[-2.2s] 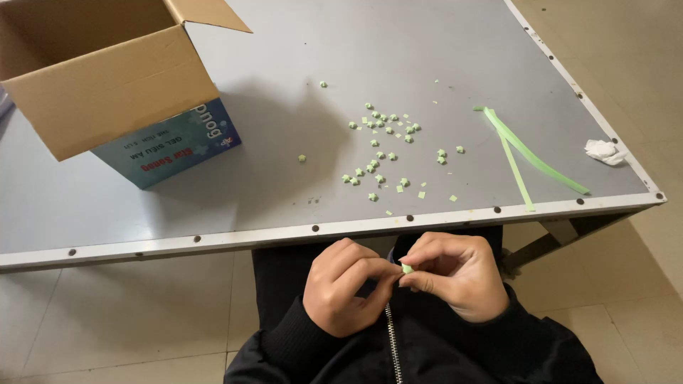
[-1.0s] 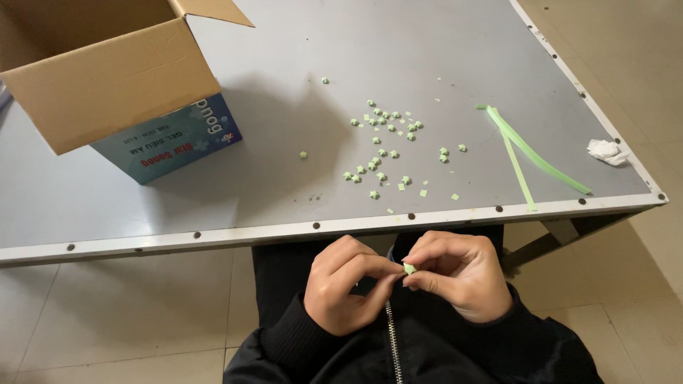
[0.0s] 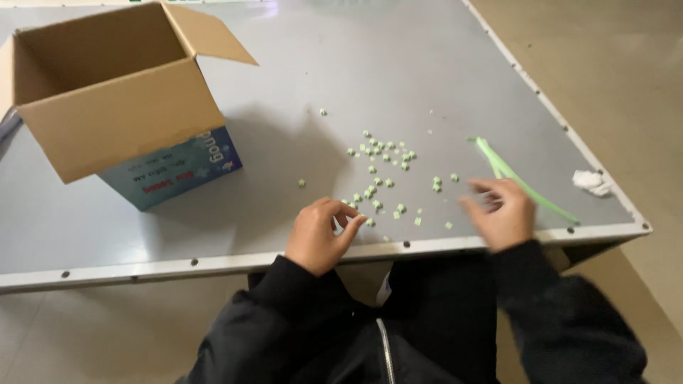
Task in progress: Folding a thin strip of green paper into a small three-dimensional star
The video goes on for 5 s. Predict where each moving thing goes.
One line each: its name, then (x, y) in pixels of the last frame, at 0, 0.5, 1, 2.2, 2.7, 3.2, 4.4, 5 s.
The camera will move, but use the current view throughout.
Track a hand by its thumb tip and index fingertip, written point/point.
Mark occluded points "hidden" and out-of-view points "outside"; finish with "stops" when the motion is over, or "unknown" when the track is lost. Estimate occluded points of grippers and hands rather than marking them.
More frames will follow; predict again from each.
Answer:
thin green paper strip: (497, 173) (502, 187) (505, 181) (462, 207) (416, 211) (412, 216) (455, 228) (450, 239)
left hand: (361, 218)/(354, 215) (373, 204)/(365, 194) (360, 189)/(354, 186) (426, 233)/(436, 218) (402, 223)/(410, 214) (398, 226)/(400, 235) (404, 244)/(392, 260) (403, 247)/(395, 262)
right hand: (461, 199)/(471, 185) (506, 201)/(519, 191) (530, 200)/(512, 195) (434, 232)/(424, 231) (413, 246)/(404, 231) (425, 237)/(423, 233) (414, 250)/(414, 251) (414, 253)/(413, 254)

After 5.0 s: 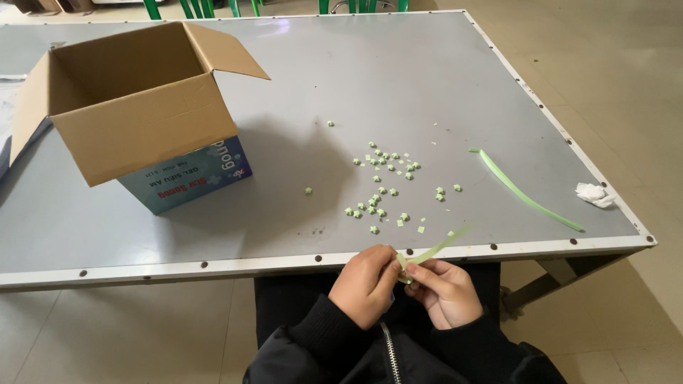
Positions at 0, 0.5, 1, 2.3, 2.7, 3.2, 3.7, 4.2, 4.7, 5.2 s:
thin green paper strip: (418, 258) (422, 258) (422, 256) (430, 269) (444, 287) (437, 295) (452, 284) (443, 265) (440, 234) (438, 231)
left hand: (398, 262)/(390, 277) (404, 259)/(402, 262) (395, 255)/(396, 257) (402, 262)/(399, 268) (403, 263)/(401, 265) (400, 265)/(402, 275) (398, 275)/(399, 274) (404, 288)/(403, 287) (409, 284)/(407, 280) (407, 282)/(407, 277)
right hand: (411, 268)/(411, 269) (410, 268)/(407, 268) (414, 262)/(413, 262) (409, 269)/(412, 263) (405, 267)/(411, 258) (398, 269)/(405, 264) (408, 270)/(412, 262) stops

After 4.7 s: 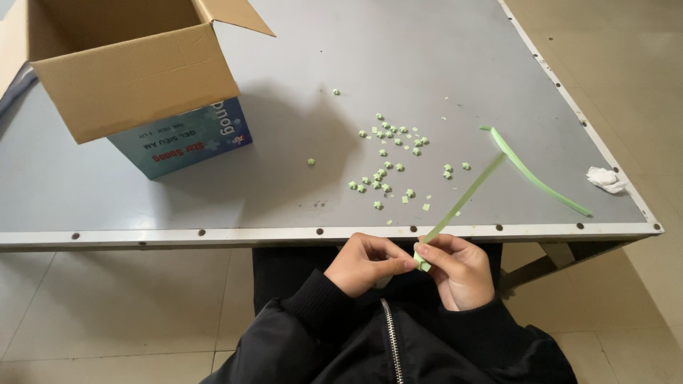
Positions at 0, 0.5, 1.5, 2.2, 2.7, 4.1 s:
thin green paper strip: (450, 214) (449, 212) (418, 214) (397, 214) (396, 216) (398, 220)
left hand: (416, 265)/(414, 260) (414, 262)/(414, 257) (406, 247)/(404, 251) (400, 238)/(398, 246) (398, 241)/(400, 240) (396, 242)/(394, 257)
right hand: (418, 248)/(421, 239) (416, 249)/(419, 241) (414, 251)/(415, 236) (404, 258)/(403, 250) (408, 259)/(406, 248) (400, 267)/(393, 257)

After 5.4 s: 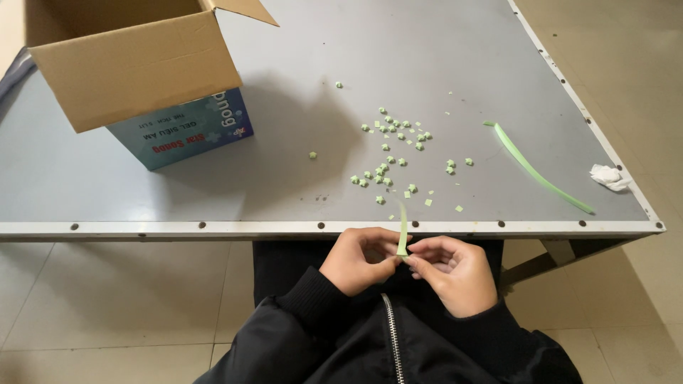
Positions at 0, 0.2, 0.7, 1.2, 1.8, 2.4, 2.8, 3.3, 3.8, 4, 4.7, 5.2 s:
thin green paper strip: (403, 226) (403, 217) (399, 216) (395, 216) (388, 208) (383, 208) (383, 206) (382, 206) (395, 211) (391, 205) (392, 208) (381, 217)
left hand: (402, 259)/(412, 245) (403, 259)/(412, 247) (401, 259)/(407, 246) (398, 234)/(399, 242) (396, 232)/(397, 242) (395, 228)/(393, 239) (396, 228)/(392, 239) (394, 227)/(392, 239) (403, 251)/(404, 226) (400, 252)/(405, 226) (398, 253)/(404, 232) (400, 242)/(402, 243)

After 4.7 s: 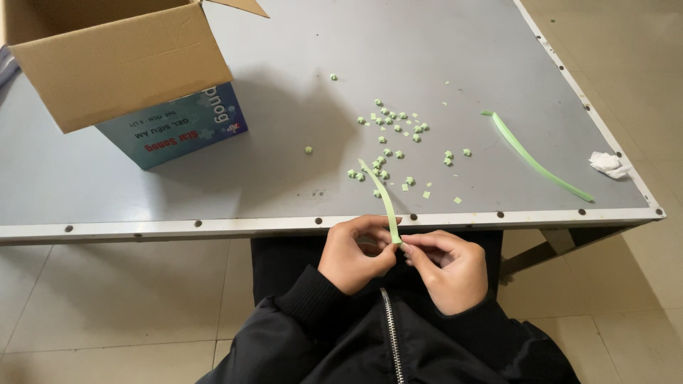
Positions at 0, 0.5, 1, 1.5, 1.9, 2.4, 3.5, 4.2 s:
thin green paper strip: (387, 202) (377, 211) (365, 193) (382, 212) (387, 214) (390, 209) (403, 218) (403, 215)
left hand: (394, 247)/(400, 225) (396, 236)/(398, 237) (401, 236)/(399, 232) (400, 239)/(398, 240) (405, 244)/(402, 246) (411, 250)/(408, 248) (405, 247)/(401, 235) (408, 248)/(405, 240)
right hand: (404, 246)/(402, 239) (403, 246)/(400, 238) (404, 247)/(404, 237) (410, 243)/(408, 236) (411, 253)/(406, 238) (410, 259)/(409, 252) (415, 247)/(410, 248) (415, 247)/(408, 250)

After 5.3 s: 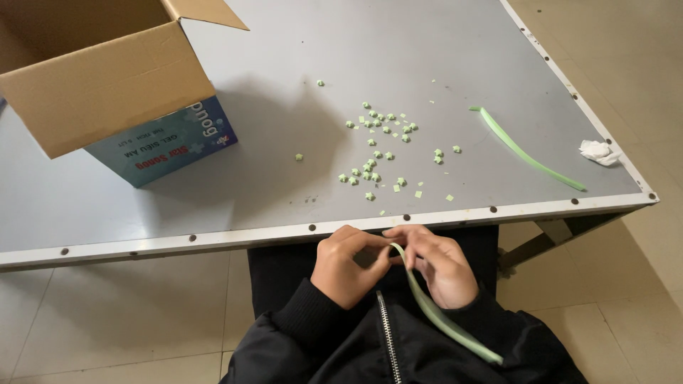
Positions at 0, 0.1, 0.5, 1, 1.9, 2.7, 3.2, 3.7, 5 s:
thin green paper strip: (425, 304) (427, 304) (423, 306) (424, 283) (394, 245) (390, 258) (393, 251) (393, 258) (393, 247)
left hand: (389, 248)/(388, 241) (385, 244)/(387, 236) (385, 243)/(387, 235) (392, 248)/(394, 239) (387, 240)/(387, 237) (402, 268)/(404, 256) (389, 247)/(398, 247) (388, 252)/(398, 253) (384, 235)/(386, 243)
right hand: (414, 237)/(406, 267) (400, 246)/(397, 254) (391, 248)/(395, 235) (393, 246)/(397, 239) (397, 246)/(396, 240) (399, 259)/(408, 256) (400, 254)/(408, 246) (401, 255)/(408, 252) (399, 248)/(405, 243)

